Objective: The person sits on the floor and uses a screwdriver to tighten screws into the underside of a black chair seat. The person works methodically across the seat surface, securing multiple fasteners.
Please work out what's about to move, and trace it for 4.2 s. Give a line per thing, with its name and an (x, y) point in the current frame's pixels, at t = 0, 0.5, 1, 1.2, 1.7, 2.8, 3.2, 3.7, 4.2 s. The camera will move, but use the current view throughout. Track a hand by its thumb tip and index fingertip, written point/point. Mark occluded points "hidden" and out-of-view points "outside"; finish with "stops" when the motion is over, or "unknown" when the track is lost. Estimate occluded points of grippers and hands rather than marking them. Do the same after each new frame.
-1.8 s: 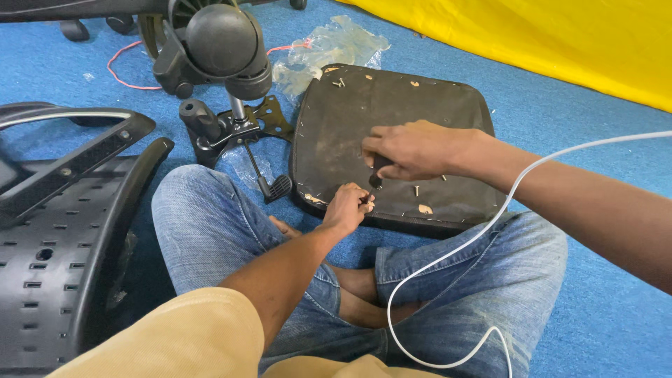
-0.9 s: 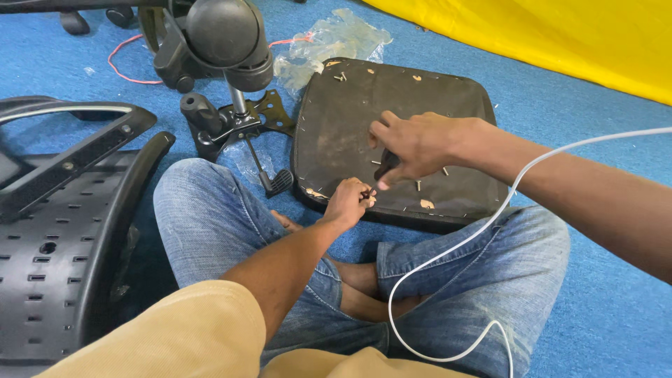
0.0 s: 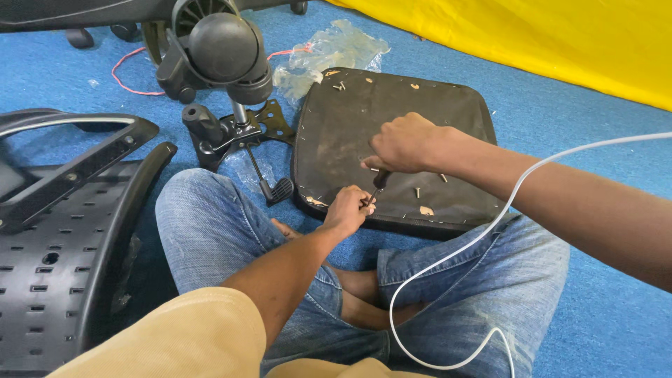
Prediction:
right hand: (368, 171)/(395, 158) (368, 168)/(390, 156) (387, 185)/(380, 169) (378, 177)/(397, 166) (400, 181)/(387, 162) (383, 182)/(400, 164) (391, 184)/(369, 160) (372, 183)/(366, 166) (376, 193)/(374, 162)

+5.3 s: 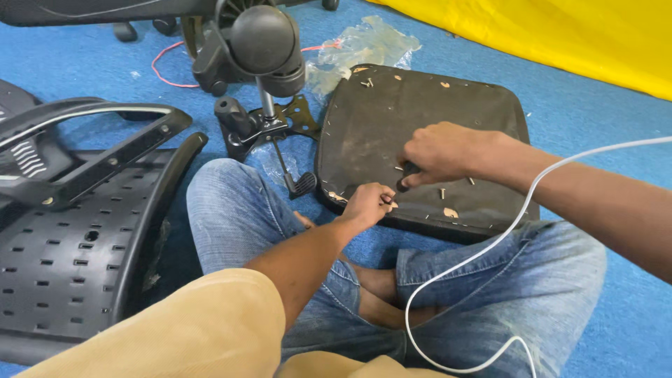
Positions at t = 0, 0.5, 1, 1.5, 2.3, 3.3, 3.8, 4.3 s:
black-handled screwdriver: (404, 183) (469, 143) (484, 152) (497, 170) (484, 177) (480, 177) (485, 178) (479, 180)
small silver screw: (387, 200) (398, 192) (409, 184) stops
small silver screw: (441, 193) (449, 185) (454, 202) (457, 210) stops
left hand: (392, 205)/(395, 193) (450, 188)/(445, 183) (448, 206)/(453, 202) (456, 214)/(460, 209) stops
right hand: (409, 189)/(413, 171) (474, 138)/(482, 127) (493, 148)/(502, 138) (505, 166)/(512, 155) (497, 176)/(500, 162) (505, 174)/(483, 161) (509, 176)/(486, 163) (502, 170)/(471, 167)

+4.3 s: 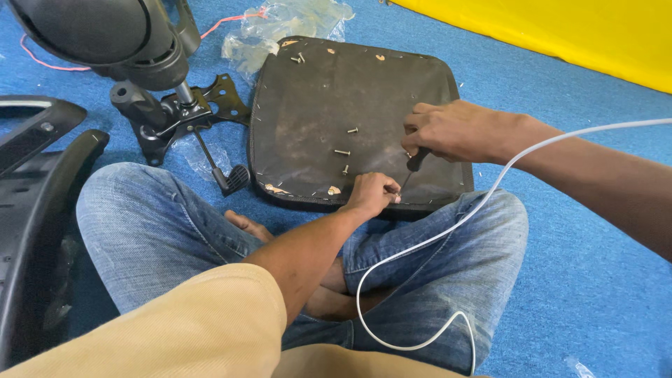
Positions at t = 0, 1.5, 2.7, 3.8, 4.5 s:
right hand: (436, 152)/(406, 150) (449, 161)/(422, 151) (412, 162)/(445, 146) (424, 167)/(424, 141) (407, 159)/(442, 148)

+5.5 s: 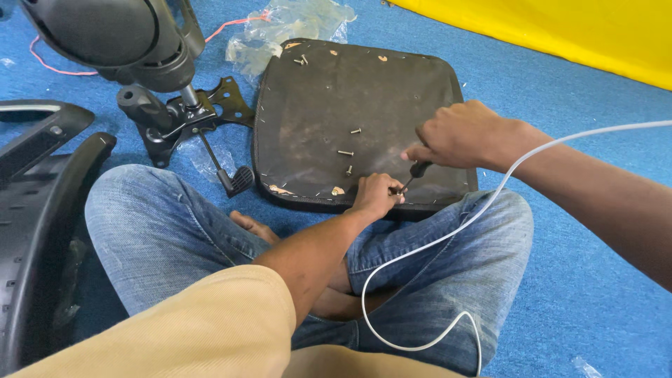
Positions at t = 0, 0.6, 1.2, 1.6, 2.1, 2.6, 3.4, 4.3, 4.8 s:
right hand: (411, 158)/(445, 148) (420, 182)/(418, 137) (438, 180)/(420, 151) (420, 180)/(422, 139) (430, 179)/(423, 139) (423, 179)/(413, 136) (408, 148)/(439, 132) (419, 173)/(433, 141) (431, 182)/(417, 151)

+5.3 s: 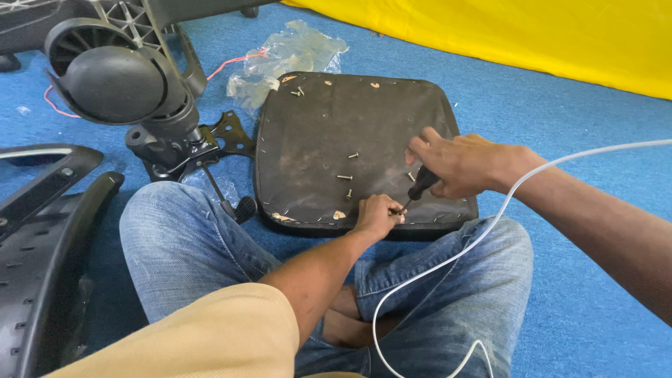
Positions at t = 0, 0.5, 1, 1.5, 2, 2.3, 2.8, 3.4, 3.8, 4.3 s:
right hand: (433, 196)/(414, 160) (427, 198)/(421, 162) (417, 201)/(420, 158) (413, 179)/(438, 163) (415, 186)/(449, 169) (423, 190)/(435, 162) (423, 193)/(425, 162) (423, 192)/(419, 180) (407, 192)/(421, 166) (437, 199)/(417, 183)

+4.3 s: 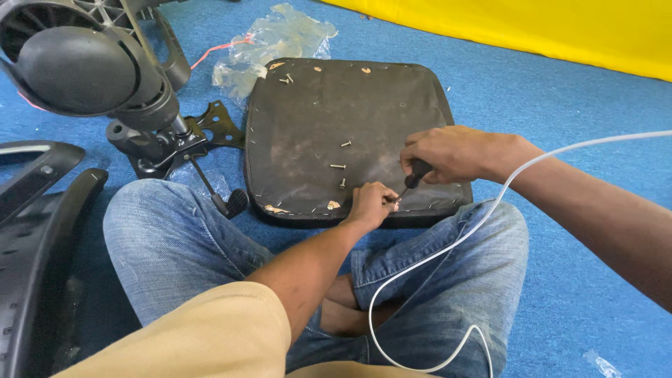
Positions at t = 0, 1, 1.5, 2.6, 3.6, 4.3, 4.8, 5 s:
black-handled screwdriver: (413, 180) (410, 176) (409, 181) (385, 209) (409, 181) (413, 179) stops
right hand: (430, 187)/(410, 171) (416, 172)/(420, 157) (420, 189)/(411, 156) (401, 218)/(362, 185) (421, 184)/(411, 160) (432, 178)/(425, 159) (422, 173)/(440, 159) (421, 172)/(439, 159)

